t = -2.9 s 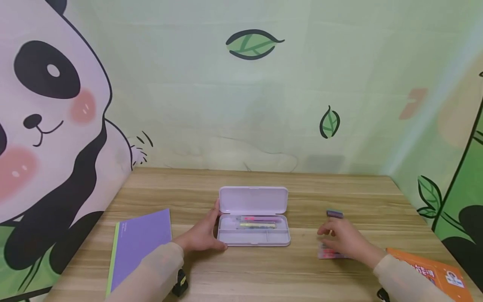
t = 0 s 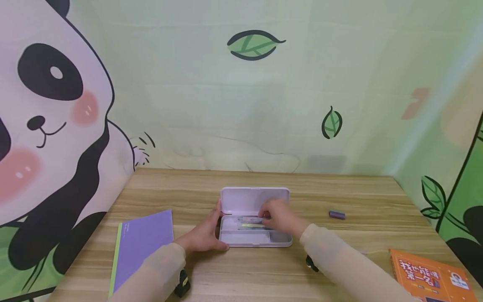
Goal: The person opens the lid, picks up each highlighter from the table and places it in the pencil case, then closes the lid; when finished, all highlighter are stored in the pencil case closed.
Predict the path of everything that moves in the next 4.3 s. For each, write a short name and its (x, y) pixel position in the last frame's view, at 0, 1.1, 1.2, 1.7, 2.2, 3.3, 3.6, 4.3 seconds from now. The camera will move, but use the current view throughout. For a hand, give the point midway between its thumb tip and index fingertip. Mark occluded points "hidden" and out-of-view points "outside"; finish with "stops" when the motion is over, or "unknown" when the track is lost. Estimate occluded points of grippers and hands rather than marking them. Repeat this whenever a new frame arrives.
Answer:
orange highlighter: (333, 252) (333, 252) (333, 252) (333, 252) (333, 252) (332, 240) (332, 238) (312, 231)
right hand: (258, 215) (285, 216) (289, 217) (309, 223) (321, 236) (324, 233) (324, 232) (305, 225)

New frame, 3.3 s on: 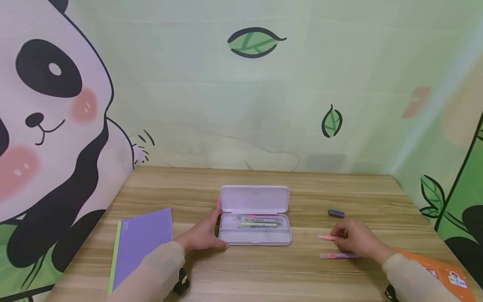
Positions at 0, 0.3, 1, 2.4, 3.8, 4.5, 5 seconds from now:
orange highlighter: (331, 238) (331, 237) (311, 229) (241, 234) (243, 238) stops
pink and purple highlighter: (340, 256) (340, 256) (340, 256) (340, 256) (340, 256) (340, 256) (329, 254)
right hand: (323, 232) (323, 231) (304, 224) (240, 226) (291, 228) (313, 244) (318, 247)

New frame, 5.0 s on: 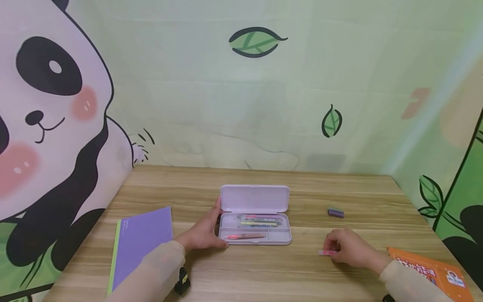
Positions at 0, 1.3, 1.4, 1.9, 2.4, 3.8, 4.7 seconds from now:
pink and purple highlighter: (331, 253) (272, 224) (263, 223) (242, 229) (246, 233) stops
left hand: (224, 214) (224, 214) (224, 214) (223, 214) (224, 214) (222, 207) (227, 185)
right hand: (318, 247) (262, 219) (257, 219) (236, 224) (240, 219) (289, 211) (279, 185)

